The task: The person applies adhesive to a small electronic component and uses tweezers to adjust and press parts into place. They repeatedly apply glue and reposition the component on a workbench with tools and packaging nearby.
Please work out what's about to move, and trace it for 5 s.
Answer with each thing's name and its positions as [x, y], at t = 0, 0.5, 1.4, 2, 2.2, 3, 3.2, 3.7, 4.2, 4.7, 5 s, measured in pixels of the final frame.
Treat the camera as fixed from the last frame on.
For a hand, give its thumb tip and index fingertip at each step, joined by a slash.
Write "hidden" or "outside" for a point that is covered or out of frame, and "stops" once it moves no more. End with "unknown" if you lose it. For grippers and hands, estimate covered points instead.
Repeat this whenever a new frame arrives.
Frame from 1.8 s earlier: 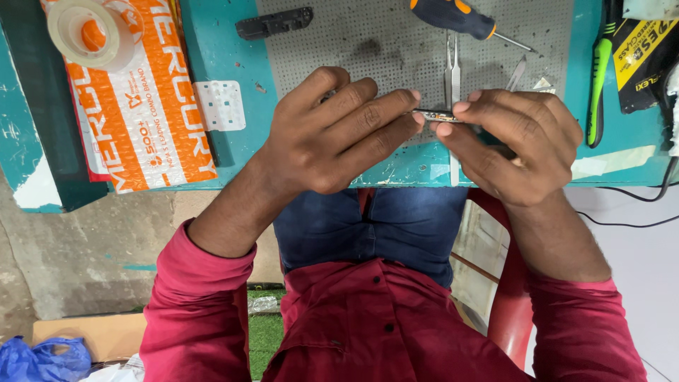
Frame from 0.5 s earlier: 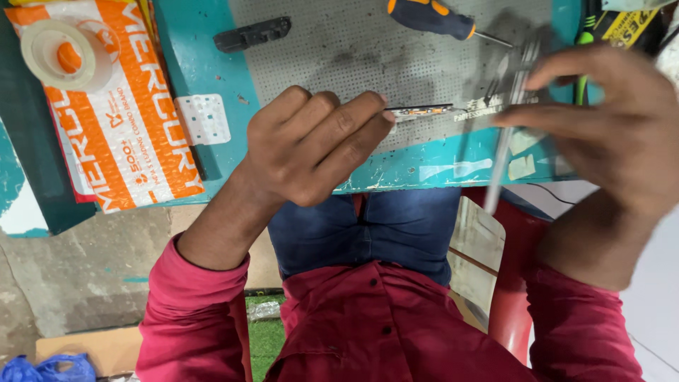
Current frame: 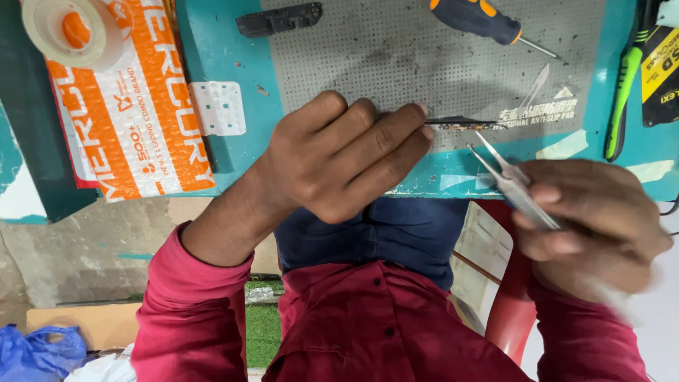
black opened smartphone: [437, 123] [435, 110] stops
long silver tweezers: [546, 218] [485, 238] [472, 224] [472, 226] [474, 231] [470, 223] [463, 218] [466, 220] [475, 222] [469, 220] [467, 213]
left hand: [405, 132]/[418, 123] [415, 126]/[406, 130] [424, 128]/[391, 142] [424, 126]/[391, 142] [422, 125]/[392, 140] [421, 124]/[401, 133] [420, 121]/[406, 130] [420, 127]/[406, 131] [416, 126]/[404, 132] stops
right hand: [515, 241]/[538, 229] [467, 223]/[471, 234] [460, 209]/[463, 216] [462, 213]/[465, 220] [463, 215]/[465, 222] [458, 211]/[462, 216] [455, 212]/[455, 216] [454, 208]/[459, 214] [461, 212]/[463, 217] [461, 211]/[459, 215] [463, 202]/[455, 208]

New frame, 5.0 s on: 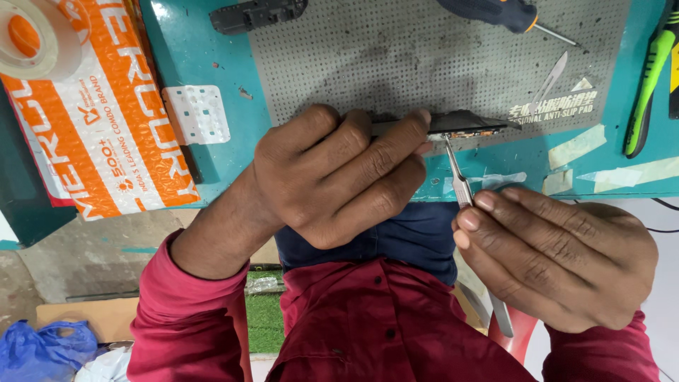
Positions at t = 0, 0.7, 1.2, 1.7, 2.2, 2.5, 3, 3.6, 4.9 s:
black opened smartphone: [437, 126] [436, 129] [435, 131] [438, 123] [436, 125] [438, 124] [438, 123] [434, 126] [447, 140]
long silver tweezers: [475, 233] [476, 235] [477, 237] [474, 236] [475, 240] [478, 240] [482, 240] [502, 254] [665, 159]
left hand: [416, 142]/[406, 151] [418, 140]/[407, 148] [411, 140]/[414, 143] [411, 137]/[441, 121] [410, 139]/[445, 123] [410, 140]/[445, 125] [407, 144]/[443, 125] [411, 140]/[443, 126] [419, 144]/[458, 141]
right hand: [471, 218]/[462, 226] [479, 225]/[462, 226] [475, 227]/[465, 227] [475, 226]/[463, 225] [474, 223]/[465, 223] [476, 224]/[468, 222] [478, 222]/[470, 222] [489, 231]/[486, 233] [598, 176]/[600, 126]

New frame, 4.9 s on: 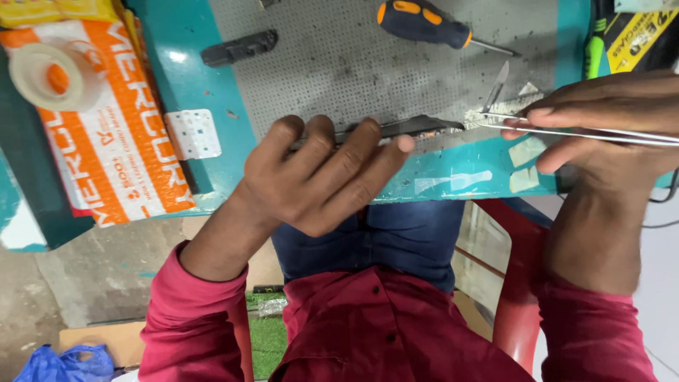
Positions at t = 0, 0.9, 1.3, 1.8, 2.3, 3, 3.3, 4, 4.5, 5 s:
black opened smartphone: [393, 131] [400, 119] [400, 119] [400, 116] [403, 114] [403, 127] [397, 121] [334, 103] [333, 95] [341, 110]
long silver tweezers: [589, 133] [555, 166] [552, 171] [548, 162] [555, 166] [555, 171] [559, 157] [545, 119] [568, 109] [597, 119]
left hand: [372, 138]/[398, 130] [387, 134]/[414, 113] [382, 130]/[414, 113] [384, 129]/[414, 110] [384, 126]/[415, 108] [388, 139]/[417, 122] [369, 152]/[415, 117] [353, 124]/[396, 85] [377, 111]/[399, 74] [382, 121]/[400, 89]
right hand: [535, 154]/[533, 112] [477, 169]/[492, 144] [480, 172]/[494, 140] [473, 167]/[484, 134] [482, 168]/[494, 137] [473, 166]/[488, 136] [471, 147]/[480, 124] [447, 108]/[460, 75] [468, 91]/[479, 58] [508, 70]/[520, 41]

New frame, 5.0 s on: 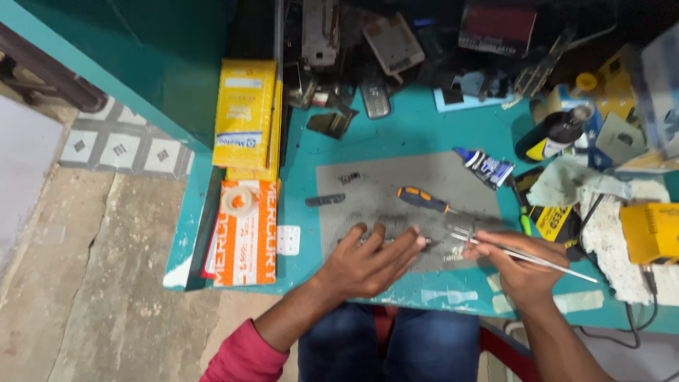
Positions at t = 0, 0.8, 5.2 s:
black opened smartphone: [388, 241] [415, 245] [421, 237]
long silver tweezers: [522, 257] [485, 241] [459, 241]
left hand: [410, 253]/[419, 232] [401, 242]/[406, 227] [417, 249]/[425, 239]
right hand: [472, 230]/[474, 218] [444, 247]/[466, 243] unknown

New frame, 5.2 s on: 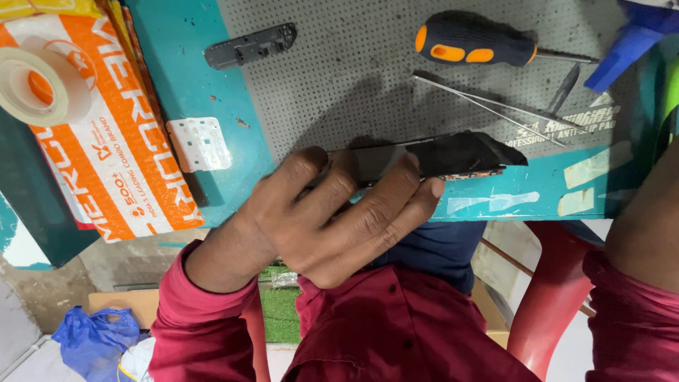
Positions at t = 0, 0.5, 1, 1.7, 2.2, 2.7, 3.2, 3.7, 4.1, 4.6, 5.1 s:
black opened smartphone: [426, 159] [427, 158] [429, 168] [446, 187] [449, 199] [435, 200] hidden hidden hidden hidden hidden
black glue tube: hidden hidden [578, 40] [518, 94] [503, 116] [506, 130] [517, 146] [497, 122] [506, 149] [496, 151] [507, 146]
blue glue tube cap: hidden hidden [519, 111] [416, 158] [416, 176] [410, 172] [413, 175] [412, 153] [421, 168] [410, 174] [417, 173]
left hand: [415, 184]/[437, 172] [415, 182]/[436, 167] [414, 182]/[438, 178] [415, 203]/[394, 195] [385, 178]/[380, 176] [404, 182]/[376, 157] [419, 191]/[377, 161] [413, 169]/[382, 170] [412, 173]/[393, 156] [418, 179]/[388, 157] [426, 193]/[379, 172]

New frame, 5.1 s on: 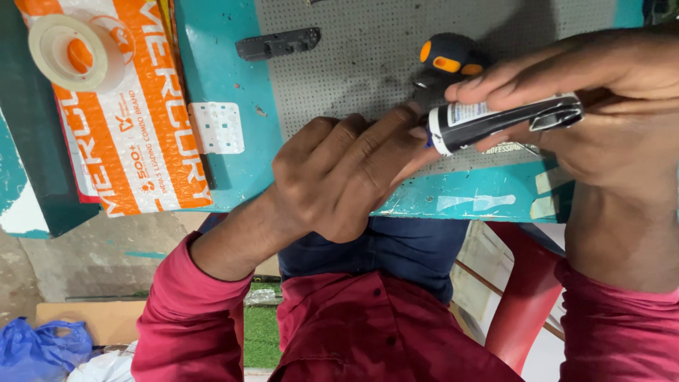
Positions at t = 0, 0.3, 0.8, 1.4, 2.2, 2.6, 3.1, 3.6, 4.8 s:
black opened smartphone: hidden hidden [426, 118] [405, 101] stops
black glue tube: [499, 119] [518, 114] [557, 201] [471, 209] [461, 199] [464, 199] [463, 197] [462, 196] [469, 201]
blue glue tube cap: [428, 137] [419, 139] [411, 131] [395, 125] [390, 127] [393, 130] [393, 128] [393, 128] hidden
left hand: [436, 151]/[403, 124] [430, 144]/[400, 120] [406, 134]/[396, 102] [392, 128]/[378, 99] [387, 131]/[373, 97] [386, 132]/[375, 102] [384, 129]/[375, 97] [386, 131]/[377, 98] [372, 119]/[376, 93]
right hand: [508, 119]/[510, 100] [525, 118]/[501, 78] [574, 205]/[563, 190] [503, 236]/[475, 227] [494, 236]/[466, 209] [498, 235]/[471, 209] [495, 233]/[468, 209] [494, 237]/[470, 208] [505, 240]/[479, 214]

